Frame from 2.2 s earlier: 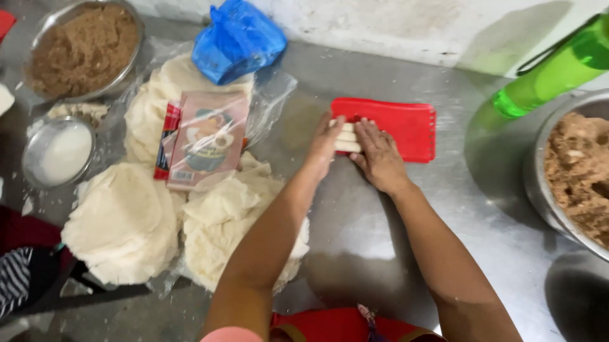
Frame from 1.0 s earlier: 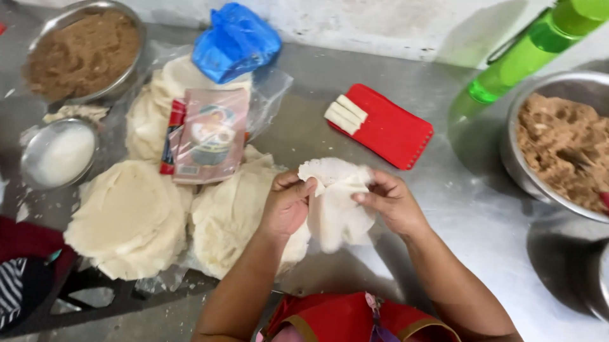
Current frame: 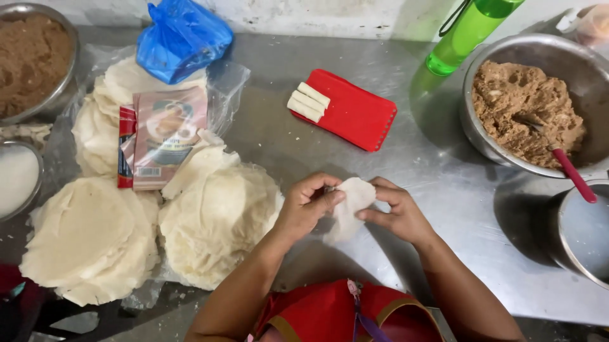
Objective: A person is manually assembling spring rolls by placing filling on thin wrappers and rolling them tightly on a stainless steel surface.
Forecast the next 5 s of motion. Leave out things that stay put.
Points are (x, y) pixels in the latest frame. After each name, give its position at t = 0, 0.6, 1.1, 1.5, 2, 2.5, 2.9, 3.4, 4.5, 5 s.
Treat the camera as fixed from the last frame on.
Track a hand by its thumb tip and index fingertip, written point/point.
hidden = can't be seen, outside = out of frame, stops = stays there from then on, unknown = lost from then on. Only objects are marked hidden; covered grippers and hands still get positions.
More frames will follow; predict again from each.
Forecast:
spring roll wrapper: (350, 204) (371, 185) (374, 184) (377, 182) (378, 184) (374, 181) (374, 181) (375, 181) (373, 170) (373, 164)
red-handled fork: (557, 152) (557, 152) (557, 152) (564, 144) (557, 155) (430, 208) (423, 212) (420, 214) (408, 188) (409, 174)
left hand: (342, 194)/(342, 187) (339, 190)/(338, 167) (353, 222)/(360, 219) (363, 222)/(369, 215) (361, 219)/(367, 213) (356, 220)/(359, 213) (356, 218)/(357, 211) (354, 217)/(356, 195) (356, 217)/(358, 209) (373, 195)/(375, 191)
right hand: (357, 216)/(357, 200) (409, 185)/(413, 177) (562, 184)/(566, 180) (586, 166)/(570, 141) (574, 161)/(570, 166) (452, 218)/(435, 205) (441, 221)/(426, 211) (433, 217)/(421, 210) (434, 203)/(416, 192) (428, 190)/(417, 176)

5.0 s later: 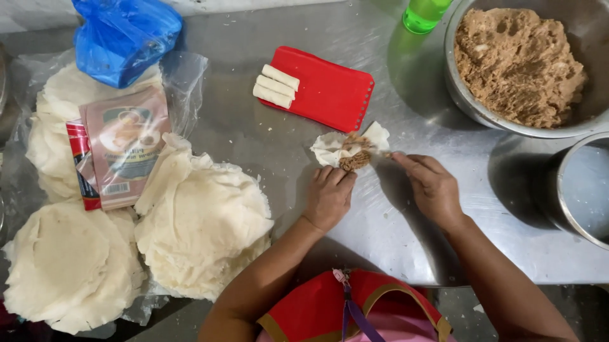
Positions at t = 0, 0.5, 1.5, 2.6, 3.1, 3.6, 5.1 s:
spring roll wrapper: (349, 148) (351, 155) (353, 163) (353, 166) (338, 169) (353, 174) (345, 183)
red-handled fork: (388, 155) (550, 93) (553, 106) stops
left hand: (353, 181)/(355, 176) (337, 193)/(346, 183) (347, 193)/(347, 187) (356, 183)/(360, 176) (344, 219)/(348, 202) (348, 209)/(358, 186) (338, 210)/(348, 200)
right hand: (410, 169)/(396, 156) (571, 139)/(562, 107) (354, 196)/(354, 187) (376, 210)/(381, 192) (357, 192)/(357, 181) (386, 203)/(393, 180) (342, 180)/(339, 156)

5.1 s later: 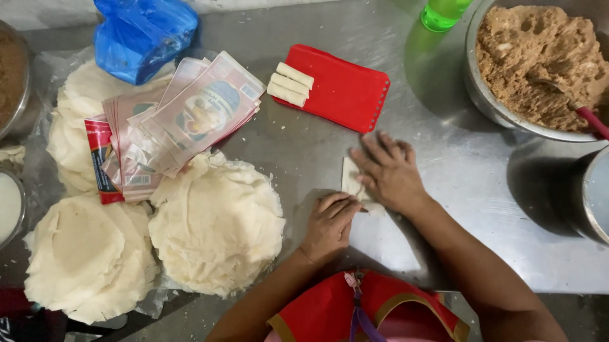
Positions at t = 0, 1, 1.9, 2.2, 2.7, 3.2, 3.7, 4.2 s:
spring roll wrapper: (360, 184) (361, 179) (362, 179) (360, 179) (362, 176) (364, 172) (363, 155) (361, 150)
left hand: (352, 212)/(362, 202) (361, 197)/(366, 190) (360, 186)/(364, 178) (360, 183)/(364, 175) (356, 180)/(360, 174) (360, 187)/(362, 168) (364, 163)/(358, 136) (352, 154)/(360, 140)
right hand: (357, 181)/(353, 156) (366, 201)/(369, 187) (365, 189)/(369, 176) (366, 186)/(371, 176) (366, 183)/(371, 173) (369, 166)/(373, 167) (378, 141)/(379, 139) (389, 161)/(373, 140)

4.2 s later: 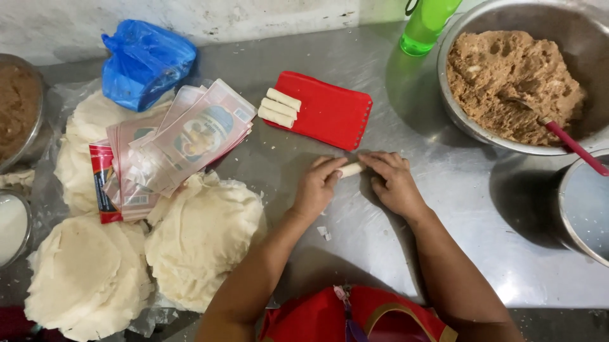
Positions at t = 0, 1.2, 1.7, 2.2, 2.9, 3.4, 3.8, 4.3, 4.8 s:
red plastic tray: (320, 110) (331, 143) (331, 141) (313, 106) stops
spring roll wrapper: (350, 169) (300, 141) (301, 140) (279, 101) stops
round spring roll wrapper: hidden hidden hidden hidden (318, 196) (339, 185) stops
red-handled fork: (549, 124) (549, 124) (549, 124) (549, 124) (549, 124) (549, 124) (549, 121) (538, 112) (411, 186)
finished spring roll: (284, 99) (293, 151) (298, 149) (279, 109) stops
finished spring roll: (279, 108) (295, 160) (298, 158) (278, 119) stops
finished spring roll: (275, 118) (296, 169) (298, 168) (277, 128) stops
left hand: (339, 173)/(346, 159) (290, 179)/(263, 128) (283, 187)/(257, 138) (174, 218)/(170, 217) (260, 210)/(243, 198) (332, 235)/(333, 224) (329, 264)/(333, 261) (329, 240)/(334, 228) (325, 237)/(328, 227)
right hand: (374, 179)/(357, 160) (306, 137)/(306, 132) (307, 173)/(303, 145) (286, 165)/(281, 132) (344, 188)/(342, 192) (474, 156)/(471, 145) (559, 137)/(565, 113) (549, 120)/(540, 111) (436, 199)/(419, 181)

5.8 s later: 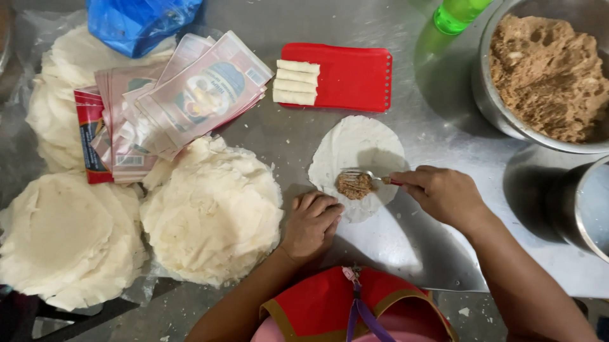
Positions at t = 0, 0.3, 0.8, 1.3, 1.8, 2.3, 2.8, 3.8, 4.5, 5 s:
round spring roll wrapper: (357, 167) (357, 168) (357, 167) (366, 151) (358, 151) (358, 168) (359, 169) (357, 166) (357, 170) (352, 168)
red-handled fork: (388, 180) (401, 173) (379, 184) (595, 111) (563, 127) stops
left hand: (340, 215)/(341, 209) (341, 214)/(341, 211) (340, 209)/(346, 217) (349, 162)/(352, 158) (361, 186)/(364, 184) (368, 214)/(374, 191) (365, 194)/(370, 186) (350, 216)/(356, 188) (344, 226)/(350, 192) (336, 234)/(336, 198)
right hand: (408, 188)/(395, 179) (417, 191)/(408, 183) (404, 200)/(384, 182) (596, 147)/(599, 121) (379, 189)/(379, 180) (382, 196)/(381, 191) (379, 219)/(381, 211) (363, 199)/(367, 190) (377, 253)/(381, 232) (381, 293)/(386, 273)

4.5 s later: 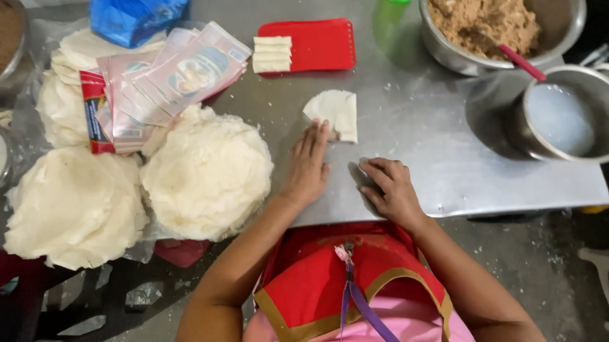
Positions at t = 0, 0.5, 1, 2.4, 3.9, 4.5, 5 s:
round spring roll wrapper: (334, 116) (333, 122) (337, 132) (332, 123) (337, 127) (334, 130) (335, 132)
left hand: (328, 163)/(326, 121) (323, 175)/(316, 134) (333, 182)/(325, 145) (320, 169)/(320, 149) (329, 155)/(333, 143) (327, 163)/(337, 150) (328, 166)/(334, 140)
right hand: (362, 188)/(362, 164) (372, 227)/(372, 201) (369, 252)/(368, 244) (377, 240)/(372, 240) (513, 157)/(540, 158) (347, 142)/(343, 117) (339, 138)/(339, 117)

